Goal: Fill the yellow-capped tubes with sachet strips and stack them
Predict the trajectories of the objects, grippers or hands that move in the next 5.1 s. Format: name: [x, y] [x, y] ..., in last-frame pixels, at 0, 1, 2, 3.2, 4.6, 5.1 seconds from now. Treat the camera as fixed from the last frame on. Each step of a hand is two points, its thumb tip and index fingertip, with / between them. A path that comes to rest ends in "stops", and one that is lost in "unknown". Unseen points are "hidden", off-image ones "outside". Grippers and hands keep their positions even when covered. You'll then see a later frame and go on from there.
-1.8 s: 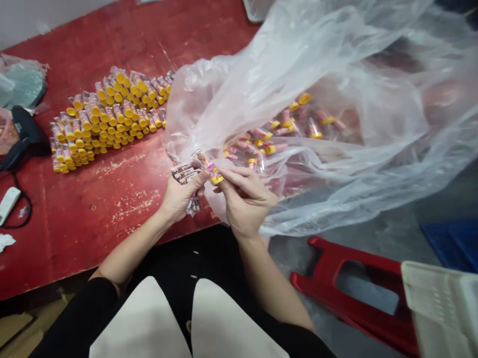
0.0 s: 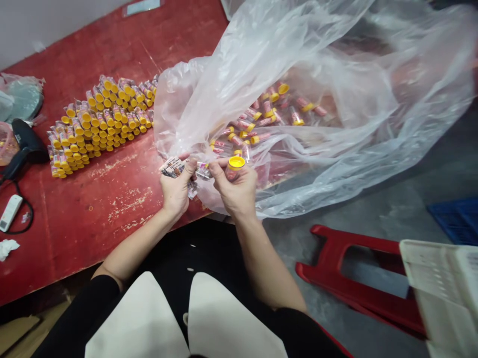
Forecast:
bunch of printed sachet strips: [178, 171] [183, 177] [187, 180] [141, 160] [181, 172] [183, 177]
yellow-capped tube: [236, 166] [238, 179] [241, 175] [151, 147] hidden hidden
left hand: [200, 158]/[189, 157] [201, 160]/[187, 154] [198, 156]/[192, 160] [145, 140]/[146, 143] [194, 151]/[186, 167] [198, 153]/[190, 169]
right hand: [206, 164]/[209, 167] [215, 172]/[219, 176] [243, 179]/[255, 167] [159, 147]/[157, 141] [214, 166]/[212, 172] [221, 190]/[233, 155]

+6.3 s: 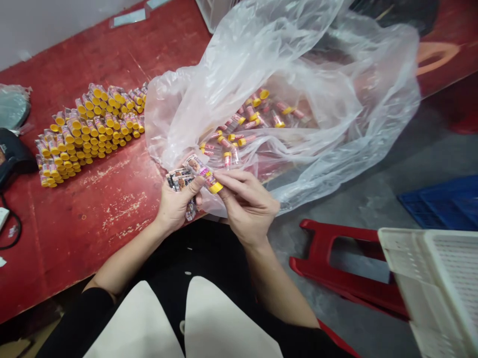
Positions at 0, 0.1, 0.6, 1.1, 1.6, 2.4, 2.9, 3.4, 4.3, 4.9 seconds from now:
bunch of printed sachet strips: [181, 183] [181, 183] [171, 177] [136, 180] [165, 180] [274, 146] hidden hidden [401, 204] [199, 170]
yellow-capped tube: [209, 179] [207, 178] [193, 169] [132, 119] hidden hidden hidden hidden hidden hidden
yellow-capped tube: hidden hidden hidden hidden [226, 141] [374, 163] hidden hidden hidden [244, 181]
left hand: [210, 176]/[195, 185] [207, 176]/[194, 183] [193, 170]/[186, 157] [130, 157]/[136, 161] [179, 161]/[174, 167] [349, 121]/[280, 140] unknown
right hand: [217, 187]/[216, 175] [215, 185]/[214, 175] [201, 175]/[200, 169] [130, 123]/[127, 123] [223, 139]/[222, 137] [341, 140]/[319, 154] unknown

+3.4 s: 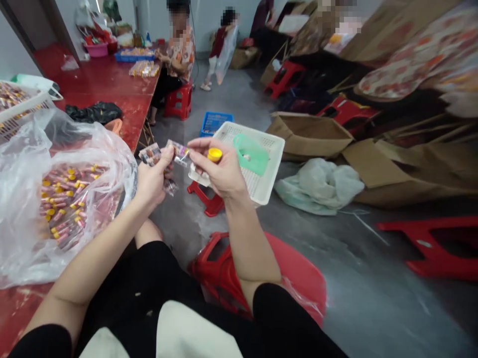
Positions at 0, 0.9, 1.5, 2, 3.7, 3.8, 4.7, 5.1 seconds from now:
bunch of printed sachet strips: [157, 160] [76, 233] [1, 294] outside [135, 175] [152, 162] [58, 261] [45, 268]
yellow-capped tube: [214, 157] [113, 204] [35, 271] outside hidden hidden hidden hidden
yellow-capped tube: hidden hidden hidden hidden [152, 166] [169, 160] [84, 232] [65, 246]
left hand: [181, 136]/[172, 148] [81, 210]/[92, 213] [4, 275]/[27, 273] outside [141, 157]/[141, 171] [161, 145]/[160, 156] [55, 237]/[66, 242] [41, 248]/[53, 249]
right hand: [187, 146]/[190, 144] [119, 200]/[114, 184] [51, 270]/[32, 264] outside [139, 167]/[146, 165] [154, 161]/[163, 161] [83, 234]/[87, 218] [59, 250]/[69, 231]

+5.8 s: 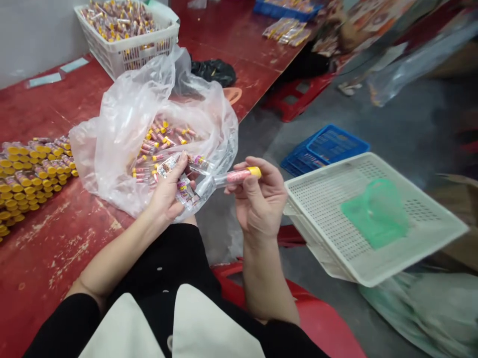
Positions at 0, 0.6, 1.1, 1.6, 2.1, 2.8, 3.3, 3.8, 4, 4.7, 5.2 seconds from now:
bunch of printed sachet strips: [178, 179] [136, 196] [110, 212] [111, 210] [120, 213] [118, 217] [116, 217] [120, 218] [120, 220] [125, 222] [124, 220]
yellow-capped tube: [238, 177] [178, 202] [151, 211] [154, 208] [151, 208] [154, 212] [153, 217] [155, 220] [155, 221] [160, 216] [157, 225]
left hand: [190, 152]/[188, 161] [155, 185]/[154, 188] [118, 195]/[117, 196] [115, 187]/[115, 192] [123, 188]/[126, 195] [122, 196]/[125, 201] [125, 205]/[129, 206] [133, 208]/[136, 210] [132, 207]/[135, 211] [130, 200]/[133, 200] [129, 197]/[130, 200]
right hand: [248, 176]/[249, 161] [190, 207]/[186, 198] [156, 214]/[157, 207] [159, 211]/[161, 204] [157, 212]/[156, 206] [161, 215]/[159, 209] [161, 221]/[159, 216] [163, 225]/[163, 219] [165, 228]/[159, 224] [166, 221]/[168, 216] [163, 228]/[164, 224]

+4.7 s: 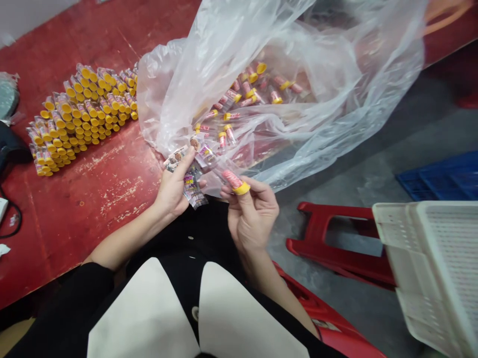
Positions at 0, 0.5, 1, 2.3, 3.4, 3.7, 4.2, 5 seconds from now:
bunch of printed sachet strips: [185, 173] [184, 171] [185, 172] [108, 139] [313, 149] [384, 172] [309, 162] [220, 168]
yellow-capped tube: [232, 179] [227, 188] [222, 181] [114, 100] hidden hidden hidden hidden
yellow-capped tube: hidden hidden hidden hidden [356, 160] outside outside [292, 146]
left hand: [202, 147]/[199, 150] [201, 143]/[195, 149] [209, 153]/[202, 161] [102, 114]/[109, 125] [374, 138]/[324, 141] outside/[407, 156] [404, 121]/[352, 136] [244, 129]/[229, 149]
right hand: [240, 186]/[243, 182] [235, 194]/[239, 189] [230, 192]/[238, 178] [111, 105]/[105, 101] [340, 144]/[312, 148] [470, 183]/[428, 182] [434, 155]/[413, 153] [306, 153]/[296, 132]

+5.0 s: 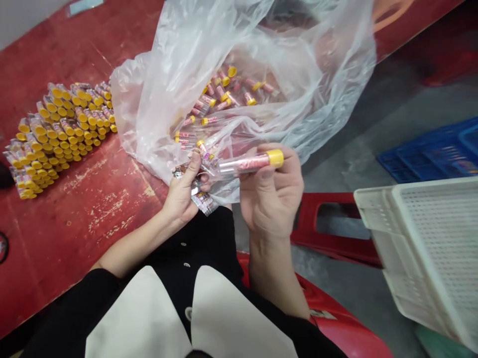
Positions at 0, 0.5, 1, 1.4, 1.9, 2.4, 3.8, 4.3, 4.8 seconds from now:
bunch of printed sachet strips: [193, 184] [188, 189] [184, 192] [175, 191] [173, 195] [130, 186] [157, 169] [159, 170] [159, 162]
yellow-capped tube: [250, 162] [253, 175] [230, 184] [208, 195] [196, 192] [143, 168] hidden hidden hidden
yellow-capped tube: hidden hidden hidden hidden hidden hidden hidden [220, 137] [209, 155]
left hand: [208, 147]/[200, 164] [198, 151]/[193, 166] [200, 159]/[194, 172] [199, 175]/[194, 179] [193, 185]/[199, 193] [141, 174]/[150, 180] [162, 144]/[160, 151] [165, 145]/[160, 149] [168, 129]/[163, 147]
right hand: [262, 170]/[253, 148] [256, 185]/[275, 162] [234, 197]/[249, 181] [215, 211]/[220, 206] [203, 206]/[212, 189] [153, 175]/[147, 171] [223, 120]/[211, 119] [198, 146]/[198, 140] [180, 144]/[188, 158]

